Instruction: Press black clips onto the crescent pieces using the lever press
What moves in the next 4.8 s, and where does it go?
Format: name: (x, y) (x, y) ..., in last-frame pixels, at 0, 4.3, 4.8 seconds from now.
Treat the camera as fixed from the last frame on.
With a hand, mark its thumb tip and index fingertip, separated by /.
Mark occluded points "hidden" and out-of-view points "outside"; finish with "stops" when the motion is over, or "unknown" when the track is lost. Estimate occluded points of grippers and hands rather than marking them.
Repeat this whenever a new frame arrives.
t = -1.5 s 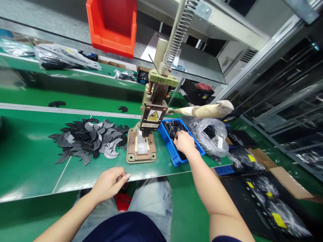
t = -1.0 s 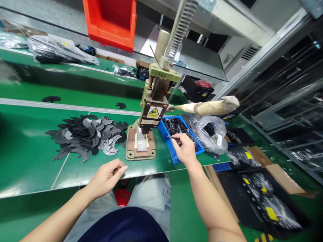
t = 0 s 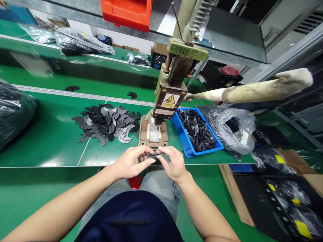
tape-wrapped press lever: (255, 92) (193, 126) (194, 132)
grey crescent piece: hidden (109, 144) (145, 129)
left hand: (153, 160)/(154, 156) (111, 143)/(113, 139) (149, 126)/(142, 127)
right hand: (159, 157)/(158, 148) (192, 150)/(192, 152) (193, 151)/(191, 155)

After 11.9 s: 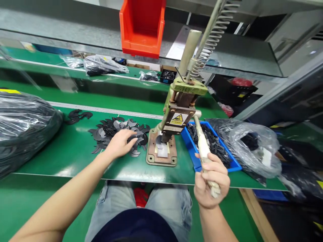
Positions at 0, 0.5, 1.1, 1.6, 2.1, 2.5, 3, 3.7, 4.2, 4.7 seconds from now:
tape-wrapped press lever: (204, 151) (204, 152) (204, 148) (204, 149) (203, 149) (203, 148) (203, 147) (259, 119) stops
black plastic clip: hidden hidden (161, 143) (161, 143) (161, 143) (161, 143) (161, 143) (153, 153) (156, 164) (154, 158)
grey crescent piece: hidden hidden (128, 148) (141, 168) (146, 140) (155, 137) (156, 137) (146, 146) (150, 157) (151, 157)
left hand: (137, 138)/(138, 134) (151, 146)/(152, 138) (128, 152)/(129, 145) (138, 181)/(140, 170) (148, 142)/(144, 143) (158, 139)/(155, 140) (160, 141)/(153, 140) (152, 150)/(144, 152) (156, 160)/(147, 162) (155, 160)/(147, 164)
right hand: (196, 170)/(203, 176) (195, 169)/(204, 176) (195, 169)/(206, 177) (195, 170)/(206, 177) (195, 169)/(204, 176) (195, 169)/(205, 177) (195, 169)/(205, 178) (167, 156)/(170, 148) (155, 163)/(155, 163) (156, 167)/(154, 166)

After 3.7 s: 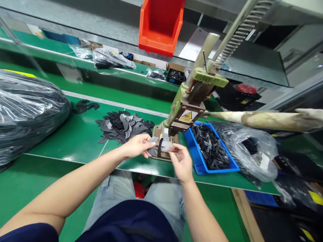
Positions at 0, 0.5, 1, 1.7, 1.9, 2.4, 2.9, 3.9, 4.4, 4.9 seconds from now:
tape-wrapped press lever: (265, 121) (265, 121) (265, 121) (265, 121) (265, 121) (265, 121) (265, 121) (265, 121) (280, 123) (209, 144)
black plastic clip: (160, 147) (163, 157) (162, 151) (144, 121) (140, 98) stops
black plastic clip: hidden hidden hidden hidden hidden hidden hidden (174, 161) (166, 139) hidden
grey crescent piece: (153, 141) (156, 151) (158, 151) hidden hidden hidden hidden hidden hidden hidden
left hand: (160, 144)/(151, 146) (163, 153)/(154, 155) (161, 153)/(154, 156) (147, 124)/(143, 127) (140, 102)/(139, 100) (146, 133)/(146, 133) (146, 163)/(149, 161) (164, 160)/(166, 159) (160, 139)/(163, 139) (160, 138)/(164, 138)
right hand: (173, 152)/(176, 144) (161, 157)/(160, 157) (161, 161)/(159, 159) (170, 163)/(169, 156) (178, 164)/(176, 158) (208, 154)/(212, 148) (214, 155)/(213, 153) (178, 164)/(180, 154) (294, 125)/(268, 110) (205, 166)/(206, 171)

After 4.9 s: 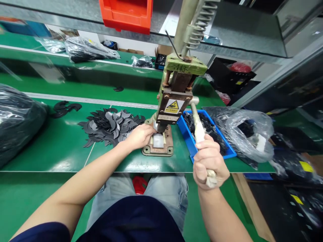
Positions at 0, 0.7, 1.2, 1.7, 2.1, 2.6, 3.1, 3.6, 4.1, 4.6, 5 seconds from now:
grey crescent piece: hidden hidden (113, 130) (131, 139) (152, 129) (154, 135) hidden hidden hidden hidden hidden
grey crescent piece: hidden hidden hidden hidden hidden hidden hidden (115, 152) (115, 154) (141, 139) (150, 128)
left hand: (151, 132)/(156, 132) (111, 144)/(118, 139) (114, 134)/(115, 131) (140, 140)/(129, 141) (157, 131)/(150, 130) (160, 132)/(154, 130) (148, 127)/(146, 126) (116, 158)/(115, 155) (117, 154)/(117, 154) (143, 143)/(141, 143) (153, 131)/(151, 133)

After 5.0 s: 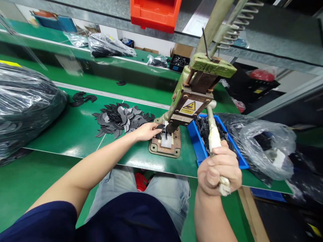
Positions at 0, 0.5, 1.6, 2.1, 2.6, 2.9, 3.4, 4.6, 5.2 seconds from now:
tape-wrapped press lever: (215, 138) (215, 138) (308, 112) stops
black plastic clip: (166, 133) (166, 133) (168, 150) (168, 153) (161, 149) (161, 151) (162, 151) (151, 94) (151, 94)
grey crescent piece: (159, 127) (161, 127) (160, 143) (161, 146) (160, 146) (158, 148) (159, 146) hidden hidden
left hand: (163, 131)/(160, 132) (165, 132)/(160, 133) (164, 149)/(155, 152) (167, 151)/(156, 154) (163, 150)/(154, 150) (161, 150)/(150, 150) (162, 146)/(151, 150) (149, 109)/(150, 107) (144, 154)/(146, 152)
right hand: (214, 167)/(210, 172) (214, 167)/(211, 172) (160, 151)/(162, 150) (164, 153)/(163, 152) (163, 156)/(160, 155) (162, 157)/(159, 155) (162, 157)/(159, 154) (214, 159)/(216, 152) (220, 150)/(220, 147)

